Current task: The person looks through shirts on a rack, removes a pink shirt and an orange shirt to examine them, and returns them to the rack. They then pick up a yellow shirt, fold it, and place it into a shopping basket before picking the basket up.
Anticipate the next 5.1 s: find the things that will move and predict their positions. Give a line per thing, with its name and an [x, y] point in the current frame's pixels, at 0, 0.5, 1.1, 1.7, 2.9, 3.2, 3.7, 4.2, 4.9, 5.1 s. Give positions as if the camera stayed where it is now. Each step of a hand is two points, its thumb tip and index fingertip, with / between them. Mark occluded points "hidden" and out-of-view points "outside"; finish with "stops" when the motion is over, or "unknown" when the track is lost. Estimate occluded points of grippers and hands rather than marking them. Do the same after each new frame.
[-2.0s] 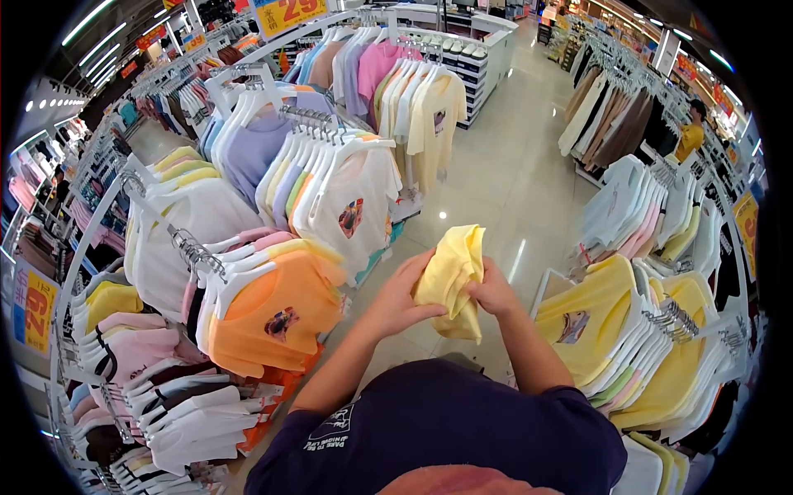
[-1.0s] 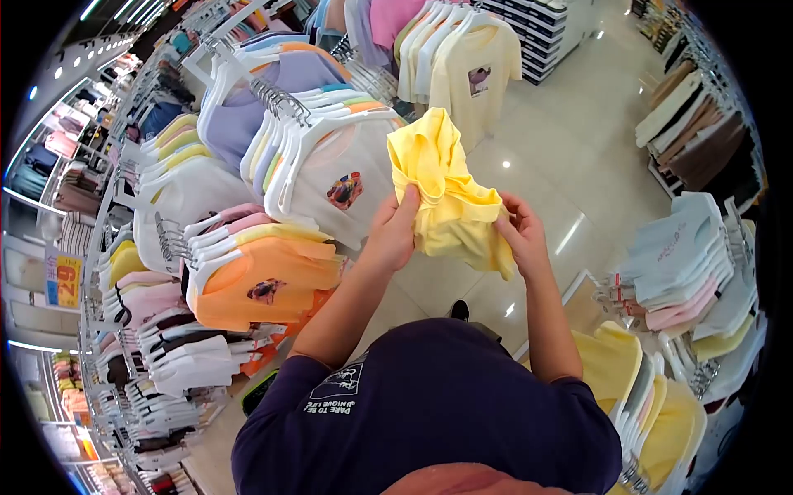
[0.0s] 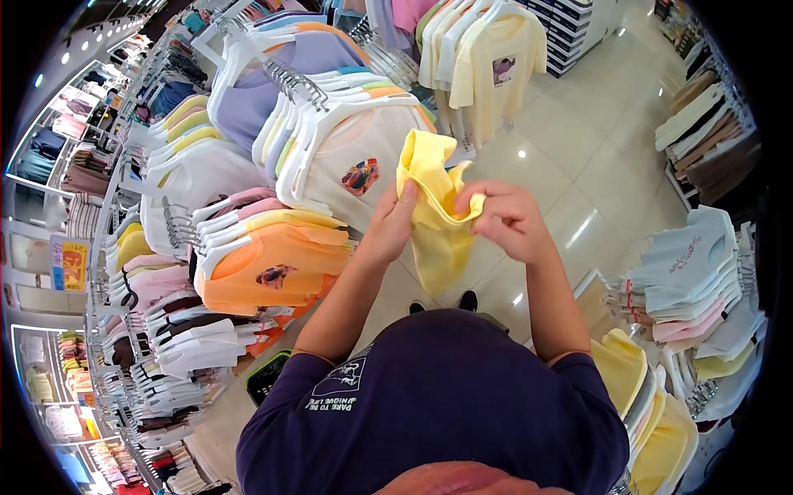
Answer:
yellow printed T-shirt: [436, 208] [394, 216] [399, 189] [426, 215] [394, 180] [387, 189] [364, 214] [351, 198] [348, 182] [349, 192]
white plastic hanger: [332, 115] [332, 115] [332, 115] [332, 115] [332, 115] [332, 115] [331, 113] [405, 96] [373, 133] [375, 163]
left hand: [408, 180]/[432, 173] [358, 196]/[389, 185] [368, 214]/[371, 209] [397, 207]/[402, 195] [350, 218]/[353, 219] [343, 199]/[351, 199] [324, 209]/[333, 205] [304, 204]/[309, 203] [305, 179]/[303, 182] [298, 181]/[298, 185]
right hand: [477, 226]/[472, 229] [410, 178]/[405, 166] [390, 118]/[375, 127] [431, 161]/[404, 163] [435, 127]/[436, 134] [400, 93]/[393, 76] [395, 104]/[390, 94] [471, 118]/[458, 106] [443, 141]/[428, 128] [440, 151]/[423, 140]

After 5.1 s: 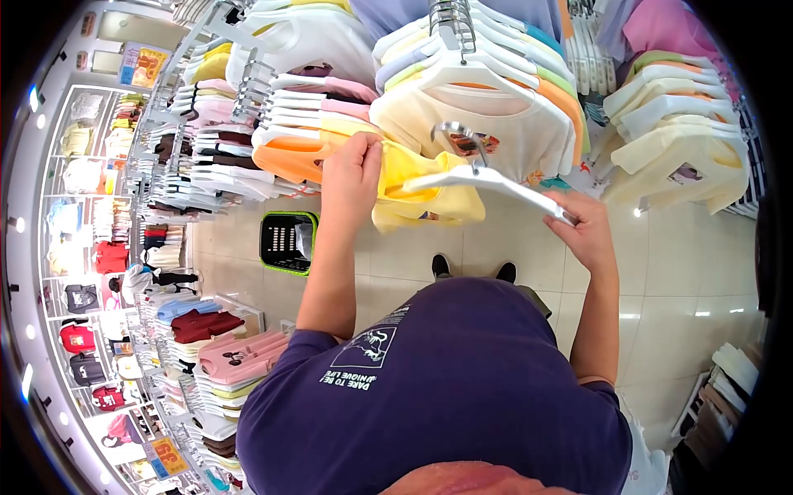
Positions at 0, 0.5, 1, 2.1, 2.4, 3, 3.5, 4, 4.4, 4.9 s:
yellow printed T-shirt: [424, 192] [422, 190] [423, 195] [441, 201] [432, 212] [437, 182] [472, 166] [469, 153] [459, 150] [474, 154]
white plastic hanger: [478, 177] [535, 161] [488, 171] [479, 195] [440, 165] [415, 151] [476, 111] [467, 101] [463, 95] [467, 93]
left hand: [377, 143]/[377, 144] [370, 139]/[370, 141] [388, 141]/[386, 140] [430, 203]/[428, 172] [401, 180]/[394, 154] [374, 169]/[367, 150] [441, 126]/[433, 111] [427, 122]/[422, 108] [403, 134]/[397, 115] [402, 135]/[395, 113]
right hand: [552, 220]/[548, 195] [586, 222]/[585, 197] [561, 217]/[556, 193] [522, 211]/[504, 199] [510, 229]/[510, 209] [541, 212]/[548, 201] [509, 149]/[515, 142] [511, 132]/[517, 129] [518, 161]/[527, 148] [559, 140]/[561, 116]

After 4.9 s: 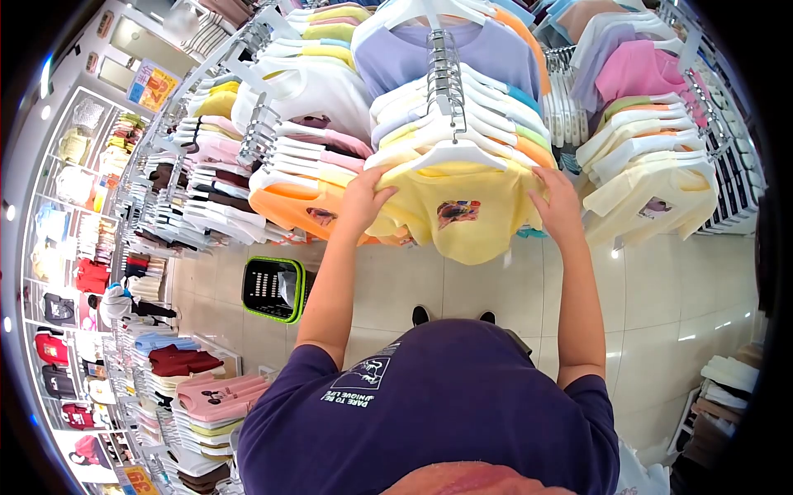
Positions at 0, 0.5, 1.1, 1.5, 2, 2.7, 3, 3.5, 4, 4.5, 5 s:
left hand: [396, 189]/[390, 169] [382, 199]/[368, 176] [372, 345]/[364, 345] [345, 333]/[340, 335] [324, 365]/[321, 365] [297, 346]/[298, 349] [282, 340]/[284, 343] [305, 381]/[309, 385] [288, 365]/[293, 367] [291, 360]/[297, 364] [278, 358]/[284, 362]
right hand: [534, 192]/[536, 170] [544, 217]/[550, 212] [521, 318]/[523, 316] [448, 279]/[454, 278] [384, 279]/[390, 276] [327, 263]/[332, 261] [306, 274]/[310, 271] [287, 287]/[290, 284] [295, 292]/[304, 292] [302, 286]/[309, 288] [286, 271]/[290, 272]

